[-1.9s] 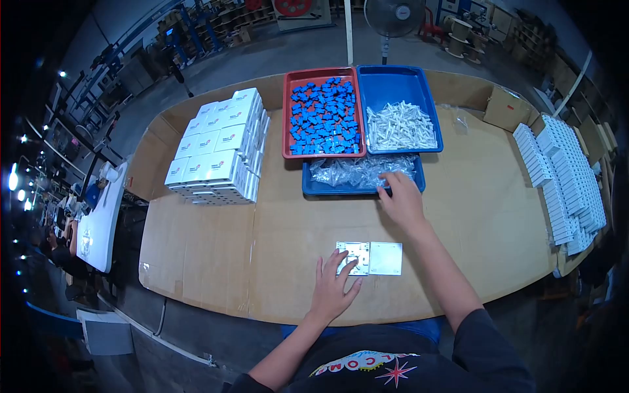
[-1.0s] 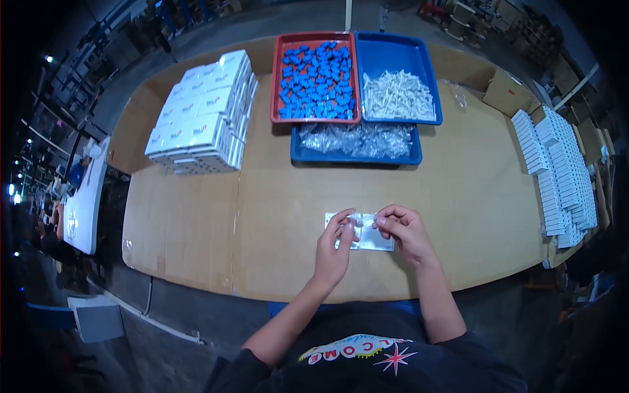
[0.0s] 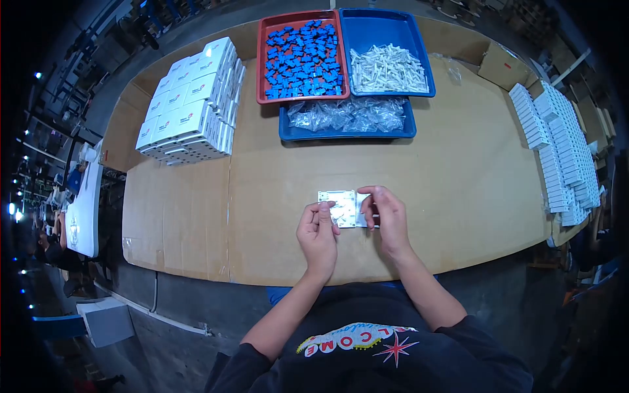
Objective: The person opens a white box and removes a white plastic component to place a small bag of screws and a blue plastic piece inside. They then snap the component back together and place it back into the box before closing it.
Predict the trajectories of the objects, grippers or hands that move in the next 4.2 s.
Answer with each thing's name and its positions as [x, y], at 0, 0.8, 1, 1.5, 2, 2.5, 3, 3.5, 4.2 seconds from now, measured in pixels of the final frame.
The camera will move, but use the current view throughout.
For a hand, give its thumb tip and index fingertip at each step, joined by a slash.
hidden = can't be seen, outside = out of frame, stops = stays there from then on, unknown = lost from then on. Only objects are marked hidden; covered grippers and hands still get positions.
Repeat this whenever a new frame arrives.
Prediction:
small clear plastic bag: [347, 205] [362, 209] [357, 199] [352, 213] [352, 213] [346, 206] [351, 214] [346, 212] [343, 213]
left hand: [323, 204]/[333, 206] [356, 216]/[358, 212] [347, 213]/[349, 212] [350, 217]/[350, 213] [353, 221]/[350, 216] [346, 216]/[342, 213] [351, 216]/[349, 213] [335, 208]/[343, 207] [338, 208]/[349, 209]
right hand: [369, 191]/[359, 195] [374, 192]/[365, 198] [378, 188]/[375, 188] [355, 215]/[355, 209] [355, 215]/[353, 210] [356, 213]/[354, 210] [362, 209]/[361, 201] [356, 216]/[356, 215] [358, 214]/[355, 212]

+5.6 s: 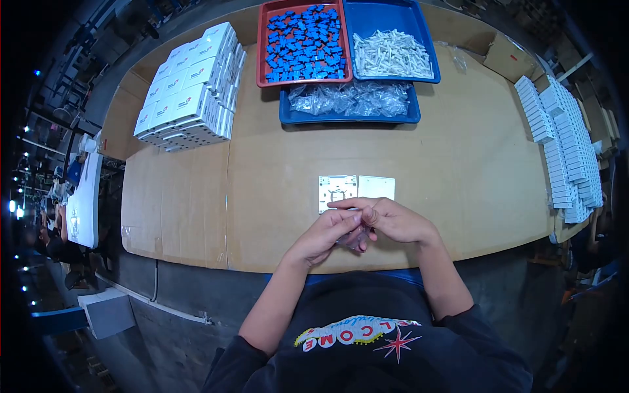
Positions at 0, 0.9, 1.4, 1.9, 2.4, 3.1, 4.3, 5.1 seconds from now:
small clear plastic bag: [353, 236] [356, 241] [359, 235] [359, 232] [353, 226] [357, 223] stops
white plastic wall plug: hidden hidden hidden [406, 31] [375, 183] [355, 209] [353, 208] hidden
left hand: [357, 214]/[371, 226] [348, 222]/[371, 235] [351, 220]/[373, 233] [350, 219]/[374, 231] [342, 205]/[369, 210] [349, 208]/[368, 214] [345, 204]/[370, 213] [348, 204]/[376, 212]
right hand: [365, 211]/[335, 207] [407, 79]/[403, 77] [406, 43]/[403, 41] [403, 31]/[402, 26] [377, 180]/[377, 176] [364, 208]/[361, 217] [359, 196]/[352, 207] [409, 54]/[405, 51]

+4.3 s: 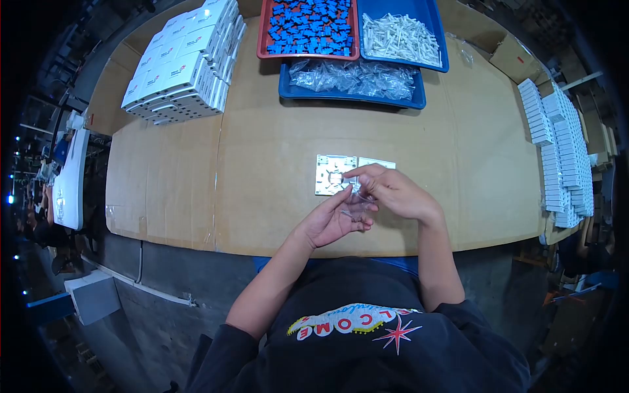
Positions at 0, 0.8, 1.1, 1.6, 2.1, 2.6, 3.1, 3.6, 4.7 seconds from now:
white plastic wall plug: hidden hidden hidden [438, 27] [377, 175] [362, 192] hidden hidden hidden
right hand: [362, 178]/[353, 189] [421, 40]/[417, 37] [418, 42]/[415, 39] [442, 26]/[439, 23] [383, 174]/[380, 168] [372, 198]/[365, 193] [363, 196]/[356, 200] [359, 198]/[355, 203] [373, 177]/[367, 178]

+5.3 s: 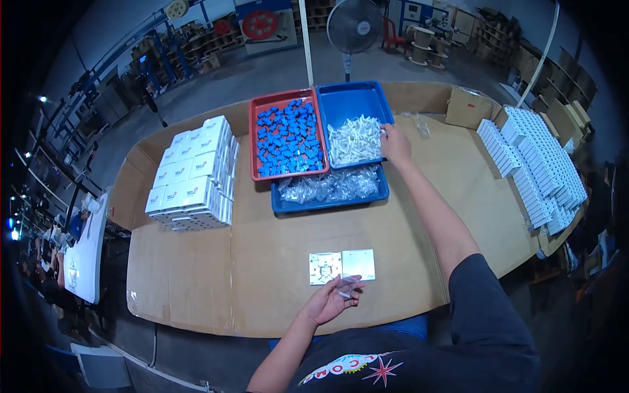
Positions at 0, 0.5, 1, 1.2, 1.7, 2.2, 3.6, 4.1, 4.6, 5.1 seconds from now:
white plastic wall plug: hidden [391, 127] [387, 167] [364, 245] [345, 276] hidden hidden hidden hidden hidden
white plastic wall plug: hidden hidden hidden hidden hidden hidden hidden hidden [378, 145] [356, 270]
right hand: [383, 135]/[383, 129] [386, 129]/[386, 127] [392, 169]/[391, 164] [367, 244]/[367, 238] [353, 281]/[350, 276] [347, 279]/[344, 283] [374, 152]/[371, 148] [370, 148]/[370, 144] [383, 140]/[380, 138] [360, 264]/[360, 262]

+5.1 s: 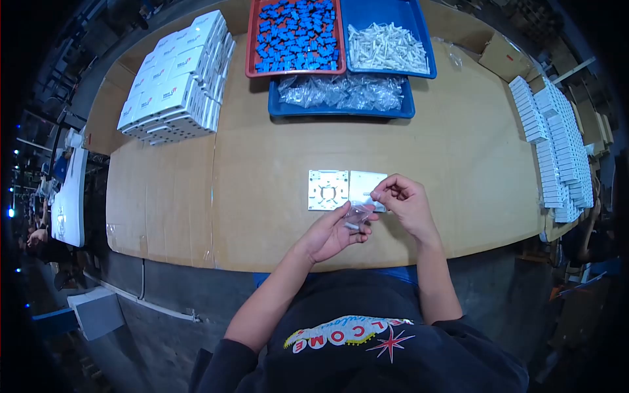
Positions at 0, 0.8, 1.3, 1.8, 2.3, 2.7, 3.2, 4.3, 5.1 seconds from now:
white plastic wall plug: [370, 199] [358, 221] hidden hidden hidden hidden hidden hidden hidden
white plastic wall plug: hidden hidden hidden hidden hidden hidden [398, 52] [350, 207] hidden
left hand: [344, 201]/[371, 208] [348, 206]/[369, 215] [352, 218]/[373, 205] [350, 197]/[372, 196] [347, 198]/[367, 198] [347, 214]/[368, 217] [344, 215]/[366, 216] [340, 207]/[362, 210] [357, 203]/[377, 206]
right hand: [375, 192]/[375, 189] [364, 214]/[359, 212] [367, 204]/[359, 212] [364, 195]/[355, 204] [358, 200]/[352, 209] [400, 80]/[395, 73] [400, 52]/[400, 47] [361, 212]/[357, 208] [370, 202]/[368, 194]

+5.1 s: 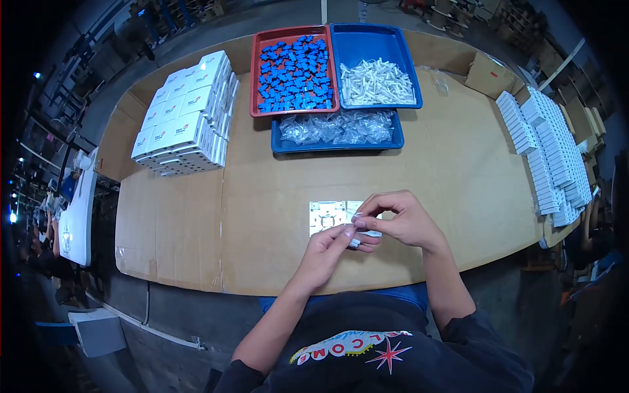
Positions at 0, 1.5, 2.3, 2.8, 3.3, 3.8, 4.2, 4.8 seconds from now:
small clear plastic bag: [357, 235] [359, 225] [357, 234] [358, 230] [360, 228] [359, 231] [358, 231] [357, 221]
left hand: [351, 227]/[369, 229] [343, 220]/[343, 213] [344, 227]/[341, 220] [351, 227]/[348, 220] [352, 227]/[350, 221] [352, 229]/[349, 225] [355, 229]/[353, 225] [331, 211]/[343, 211]
right hand: [362, 225]/[361, 219] [372, 219]/[371, 209] [369, 223]/[369, 217] [364, 223]/[363, 217] [364, 224]/[362, 217] [362, 226]/[360, 222] [363, 225]/[361, 222] [373, 214]/[365, 217]

